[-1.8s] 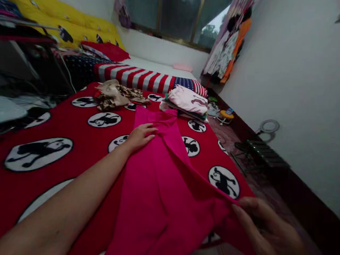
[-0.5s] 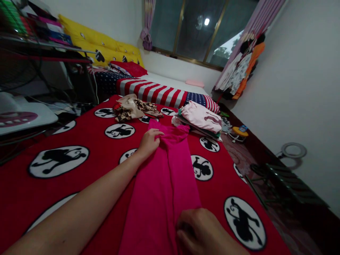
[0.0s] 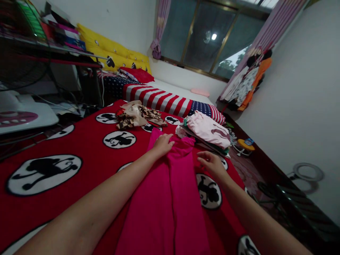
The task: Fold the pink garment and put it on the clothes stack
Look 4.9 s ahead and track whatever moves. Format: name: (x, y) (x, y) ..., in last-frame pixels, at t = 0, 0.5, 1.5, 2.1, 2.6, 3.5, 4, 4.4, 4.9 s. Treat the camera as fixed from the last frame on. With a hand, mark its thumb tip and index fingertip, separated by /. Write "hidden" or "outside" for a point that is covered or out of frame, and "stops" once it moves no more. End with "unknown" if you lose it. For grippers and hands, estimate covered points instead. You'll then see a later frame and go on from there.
bright pink shirt: (167, 195) (168, 188) (171, 190) (170, 188) (165, 194) (164, 222) (172, 163) (171, 163) (166, 223)
left hand: (173, 143)/(175, 138) (177, 143)/(176, 141) (188, 165)/(189, 152) (187, 163)/(188, 153) (172, 148)/(171, 140) outside unknown
right hand: (197, 158)/(196, 156) (193, 141)/(190, 137) (189, 138)/(189, 138) (188, 136)/(188, 137) (175, 152)/(177, 143) outside (192, 156)/(189, 158) (187, 182)/(187, 167) outside/(194, 242)

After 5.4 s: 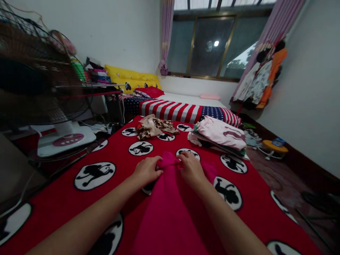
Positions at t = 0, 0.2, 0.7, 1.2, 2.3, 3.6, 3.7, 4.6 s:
bright pink shirt: (174, 205) (172, 204) (180, 204) (179, 202) (181, 204) (193, 217) (192, 209) (191, 208)
left hand: (161, 171)/(163, 161) (161, 163)/(164, 161) (175, 167)/(175, 163) (177, 157)/(178, 152) (164, 157)/(165, 145) (206, 194)/(213, 178) (203, 176)/(207, 161) (201, 159)/(199, 155)
right hand: (183, 166)/(176, 159) (180, 162)/(176, 162) (187, 157)/(186, 158) (187, 155)/(186, 155) (193, 154)/(190, 152) (214, 156)/(211, 154) (212, 157)/(209, 155) (221, 182)/(223, 186)

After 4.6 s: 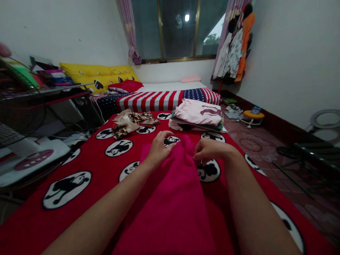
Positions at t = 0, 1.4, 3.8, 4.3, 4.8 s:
bright pink shirt: (170, 191) (172, 195) (198, 158) (197, 135) (196, 110)
left hand: (175, 143)/(173, 139) (146, 151)/(142, 142) (137, 147)/(138, 143) (138, 148)/(140, 144) (141, 147)/(144, 144)
right hand: (196, 159)/(199, 162) (188, 144)/(189, 140) (201, 151)/(205, 144) unknown

